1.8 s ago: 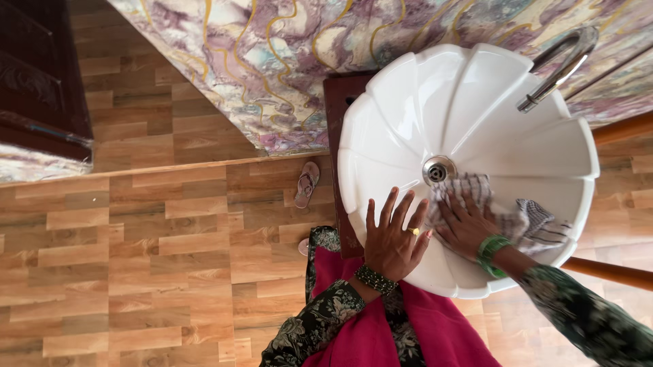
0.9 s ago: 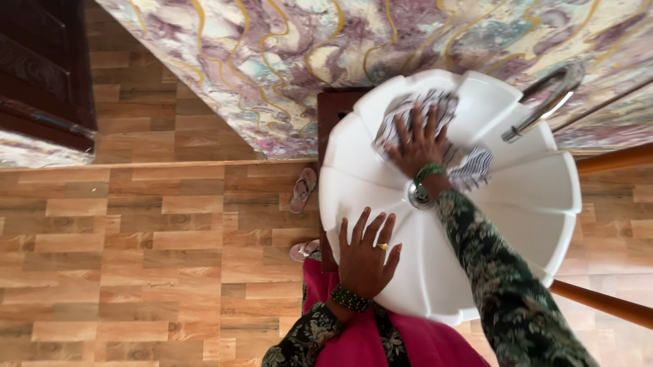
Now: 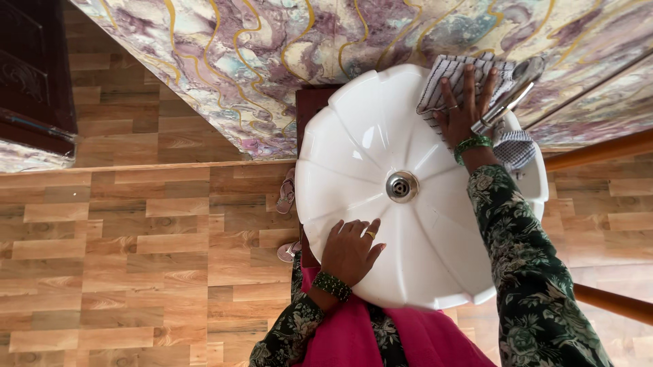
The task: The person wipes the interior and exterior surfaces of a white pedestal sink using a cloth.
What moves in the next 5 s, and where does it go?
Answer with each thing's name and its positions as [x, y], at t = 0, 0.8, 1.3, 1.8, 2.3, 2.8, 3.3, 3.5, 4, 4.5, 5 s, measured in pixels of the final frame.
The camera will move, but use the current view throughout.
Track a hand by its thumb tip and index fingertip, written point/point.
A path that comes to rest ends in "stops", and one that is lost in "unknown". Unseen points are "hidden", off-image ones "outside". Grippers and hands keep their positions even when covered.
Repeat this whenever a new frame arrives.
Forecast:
striped grey and white cloth: [469, 102] [387, 223] [508, 164] [392, 181] [470, 260] [421, 189] [408, 238] [394, 264] [419, 166] [357, 191] [375, 153]
left hand: [383, 245]/[376, 219] [382, 243]/[379, 219] [380, 240]/[373, 217] [381, 240]/[374, 215] [379, 237]/[373, 213] [377, 238]/[372, 215] [347, 240]/[347, 208] [340, 248]/[351, 207] [349, 246]/[357, 211] [341, 264]/[344, 214] [362, 258]/[358, 217]
right hand: [431, 114]/[439, 82] [354, 248]/[352, 210] [470, 179]/[473, 144] [359, 186]/[370, 158] [431, 285]/[430, 254] [394, 210]/[389, 181] [376, 255]/[373, 223] [363, 290]/[352, 257] [388, 187]/[385, 158] [326, 201]/[323, 179] [347, 179]/[347, 152]

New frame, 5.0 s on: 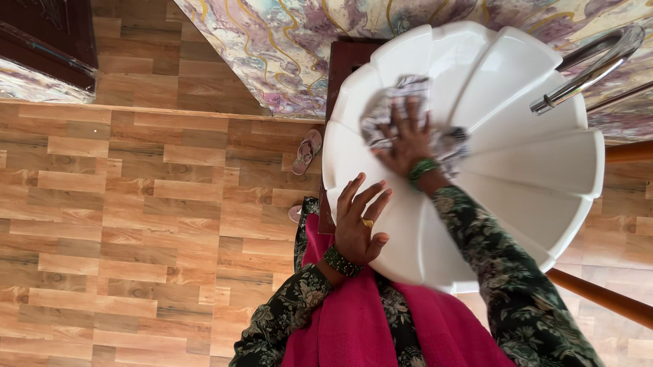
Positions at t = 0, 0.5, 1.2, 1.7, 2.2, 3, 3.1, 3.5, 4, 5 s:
striped grey and white cloth: [410, 124] [441, 164] [422, 203] [354, 147] [454, 173] [378, 161] [378, 161] [358, 162] [465, 172] [441, 147]
left hand: [389, 235]/[388, 191] [398, 224]/[394, 188] [351, 230]/[367, 194] [363, 241]/[373, 206] [381, 227]/[385, 209] [381, 226]/[386, 212] [381, 226]/[385, 211] [379, 224]/[384, 212] [380, 227]/[385, 216] [385, 223]/[390, 210]
right hand: [374, 151]/[378, 121] [408, 182]/[410, 151] [428, 202]/[427, 181] [339, 167]/[347, 120] [417, 184]/[418, 150] [459, 158]/[447, 135] [419, 156]/[413, 134] [334, 179]/[328, 142] [422, 189]/[423, 158] [404, 155]/[416, 122]

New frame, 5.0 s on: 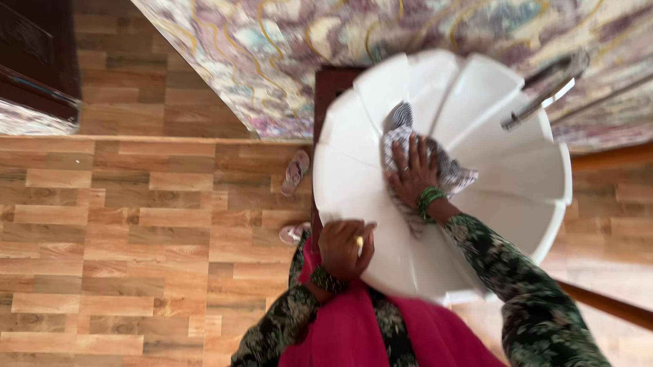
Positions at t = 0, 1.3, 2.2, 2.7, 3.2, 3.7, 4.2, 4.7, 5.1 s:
striped grey and white cloth: [420, 163] [390, 215] [447, 167] [469, 233] [442, 200] [416, 207] [392, 261] [447, 276] [369, 249]
left hand: [370, 236]/[374, 223] [388, 226]/[383, 205] [389, 224]/[383, 206] [386, 222]/[380, 203] [388, 224]/[381, 205] [354, 237]/[360, 181] [326, 225]/[352, 171] [340, 221]/[363, 185] [291, 238]/[336, 190]
right hand: [387, 171]/[397, 140] [350, 217]/[342, 197] [403, 171]/[403, 146] [432, 250]/[430, 214] [407, 207]/[403, 179] [384, 217]/[384, 188] [364, 273]/[354, 250] [419, 302]/[421, 268] [334, 247]/[338, 213]

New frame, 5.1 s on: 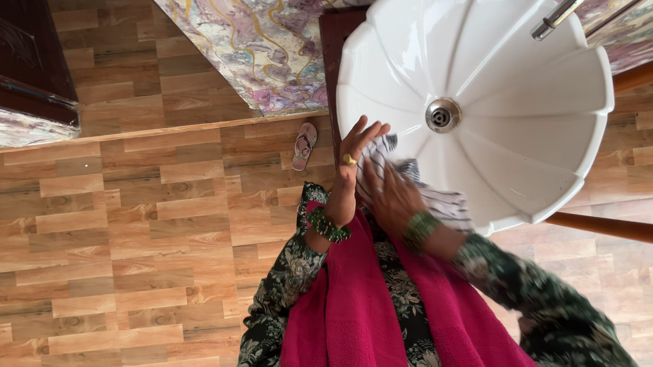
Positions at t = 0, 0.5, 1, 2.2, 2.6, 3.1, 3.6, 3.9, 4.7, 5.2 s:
striped grey and white cloth: [406, 192] [363, 134] [420, 136] [413, 162] [505, 129] [411, 155] [420, 143] [410, 140] [477, 133] [507, 231]
left hand: [341, 172]/[374, 123] [335, 198]/[358, 149] [340, 206]/[359, 159] [340, 189]/[355, 164] [363, 188]/[374, 168] [352, 185]/[360, 164] [350, 187]/[359, 166] [357, 188]/[365, 168] [423, 155]/[419, 128] [426, 158]/[420, 132]
right hand: [367, 198]/[366, 163] [325, 148]/[347, 81] [387, 144]/[390, 109] [403, 202]/[405, 195] [460, 157]/[471, 154] [404, 193]/[391, 203] [388, 177]/[376, 160] [385, 157]/[366, 147] [431, 154]/[425, 145] [499, 255]/[487, 260]

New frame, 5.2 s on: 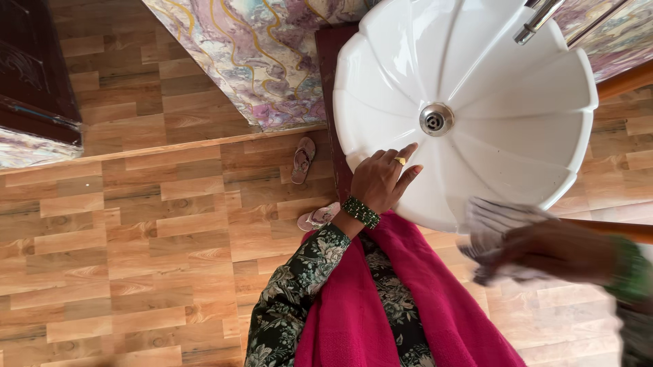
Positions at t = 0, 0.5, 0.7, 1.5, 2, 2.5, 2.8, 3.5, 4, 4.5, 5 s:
striped grey and white cloth: [505, 236] [462, 177] [452, 177] [484, 206] [528, 170] [491, 175] [485, 202] [532, 127] [452, 95] [482, 178] [498, 222]
left hand: [421, 167]/[414, 142] [420, 171]/[411, 147] [420, 171]/[407, 147] [417, 175]/[407, 149] [427, 178]/[416, 151] [462, 174]/[438, 147] [455, 171]/[430, 145] [460, 172]/[431, 151] [454, 167]/[430, 152] [452, 163]/[426, 151] [451, 167]/[427, 156]
right hand: [498, 261]/[487, 266] [484, 141]/[482, 123] [420, 173]/[420, 149] [472, 226]/[476, 223] [531, 165]/[535, 169] [445, 194]/[439, 171] [438, 234]/[434, 206] [520, 160]/[508, 150] [411, 118]/[400, 93] [458, 211]/[438, 176] [495, 235]/[485, 240]

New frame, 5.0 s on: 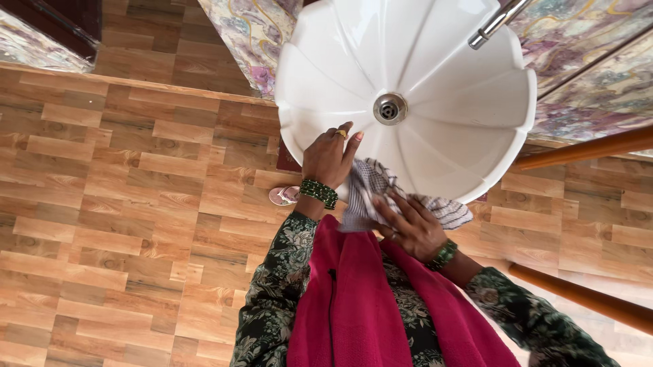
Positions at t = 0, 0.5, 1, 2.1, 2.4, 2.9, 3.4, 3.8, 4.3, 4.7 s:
striped grey and white cloth: [393, 202] [458, 237] [393, 167] [370, 105] [397, 175] [397, 158] [345, 14] [375, 68] [411, 116] outside
left hand: [359, 134]/[348, 124] [359, 134]/[349, 124] [355, 132]/[346, 115] [360, 137]/[348, 122] [349, 136]/[342, 123] [352, 140]/[345, 126] [365, 142]/[357, 129] [363, 144]/[356, 133] [365, 151]/[357, 138] [363, 142]/[354, 131]
right hand: [391, 217]/[372, 212] [471, 242]/[446, 241] [395, 172]/[383, 140] [348, 143]/[344, 105] [382, 209]/[365, 187] [367, 185]/[349, 154] [318, 50]/[312, 15] [346, 90]/[347, 63] [382, 143]/[377, 112] [425, 21]/outside

